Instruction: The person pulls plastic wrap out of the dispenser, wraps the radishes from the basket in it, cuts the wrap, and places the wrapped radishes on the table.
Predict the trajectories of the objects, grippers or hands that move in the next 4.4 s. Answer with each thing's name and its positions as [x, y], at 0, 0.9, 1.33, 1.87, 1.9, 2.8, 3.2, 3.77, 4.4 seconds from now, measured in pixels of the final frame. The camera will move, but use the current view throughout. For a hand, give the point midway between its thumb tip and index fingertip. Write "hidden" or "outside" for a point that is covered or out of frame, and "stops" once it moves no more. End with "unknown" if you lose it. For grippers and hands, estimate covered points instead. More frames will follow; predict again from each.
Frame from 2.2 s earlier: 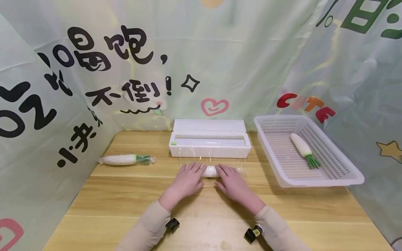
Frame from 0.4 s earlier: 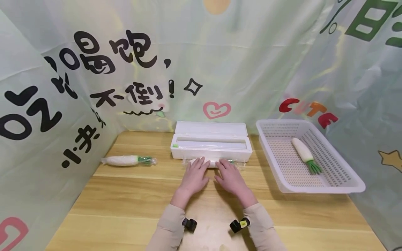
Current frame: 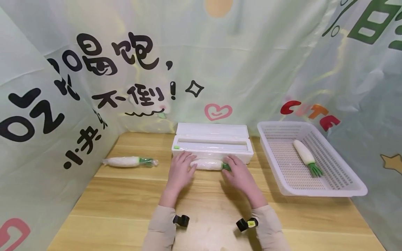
green slide cutter: [177, 148] [177, 148] hidden hidden hidden hidden hidden [250, 150] hidden
left hand: [199, 161] [183, 144] stops
right hand: [227, 165] [186, 146] [179, 148] [188, 148] [189, 148] [236, 151] [253, 152] [253, 152] [247, 154]

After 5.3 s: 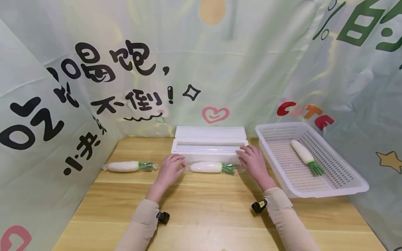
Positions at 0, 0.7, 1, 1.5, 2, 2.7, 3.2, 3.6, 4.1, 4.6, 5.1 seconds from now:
right hand: [242, 155] [245, 172] [243, 178] [245, 171] [241, 172] [242, 171] [241, 173] [244, 176] [243, 173] [240, 174] [240, 177]

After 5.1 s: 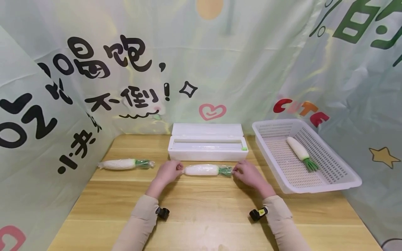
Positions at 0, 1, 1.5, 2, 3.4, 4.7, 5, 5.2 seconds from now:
white radish with green leaves: [207, 170] [208, 172] [207, 171] [194, 174] [132, 179] [123, 178] [117, 176] [117, 176]
left hand: [186, 172] [186, 174] [185, 175] [171, 177] [111, 176] [118, 165] [137, 160] [149, 159]
right hand: [237, 174] [237, 176] [235, 176] [222, 179] [162, 186] [173, 179] [197, 171] [208, 168]

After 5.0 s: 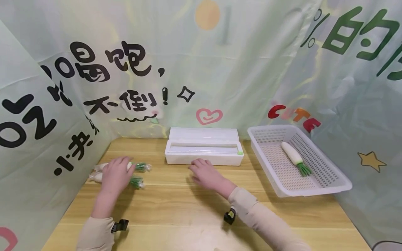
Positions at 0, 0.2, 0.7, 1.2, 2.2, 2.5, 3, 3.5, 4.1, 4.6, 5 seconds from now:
clear plastic wrap sheet: hidden hidden hidden [205, 150] [205, 149] [205, 148] [204, 145] [205, 142] [206, 137] [206, 132] [207, 129]
left hand: [135, 162] [146, 161] [175, 153] [183, 151] [182, 148] [182, 149] [181, 143] [180, 137] [180, 126] [180, 117] [180, 109]
right hand: [193, 173] [205, 171] [228, 154] [234, 153] [234, 148] [234, 148] [234, 142] [237, 136] [239, 126] [242, 117] [244, 110]

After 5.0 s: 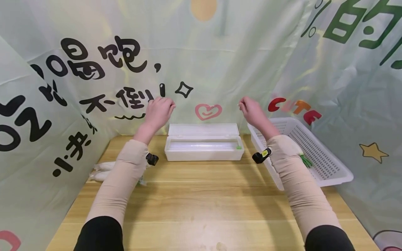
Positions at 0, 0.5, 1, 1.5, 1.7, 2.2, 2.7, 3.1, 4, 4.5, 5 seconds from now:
clear plastic wrap sheet: [206, 125] [207, 123] [205, 125] [206, 122] [207, 121] [203, 124] [196, 151] [203, 171] [204, 185] stops
left hand: [178, 105] [177, 99] [175, 101] [174, 95] [174, 92] [173, 96] [166, 128] [167, 182] [175, 211] [177, 214] [176, 221]
right hand: [244, 105] [246, 99] [241, 104] [250, 95] [251, 94] [237, 109] [220, 167] [238, 203] [241, 218] [243, 221] [248, 225]

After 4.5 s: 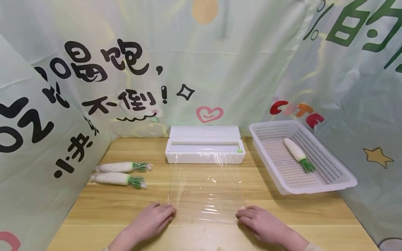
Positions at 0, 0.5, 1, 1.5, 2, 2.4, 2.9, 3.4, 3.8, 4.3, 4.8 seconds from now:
white radish with green leaves: [297, 153] [297, 153] [297, 153] [297, 153] [297, 153] [297, 153] [296, 151] [296, 150] [295, 149] [294, 142] [293, 131]
left hand: [177, 217] [176, 224] [178, 228] stops
right hand: [244, 225] [248, 230] [258, 217] [276, 175] [293, 128] [302, 120] [297, 138] [300, 151] [297, 152] [295, 143] [296, 134]

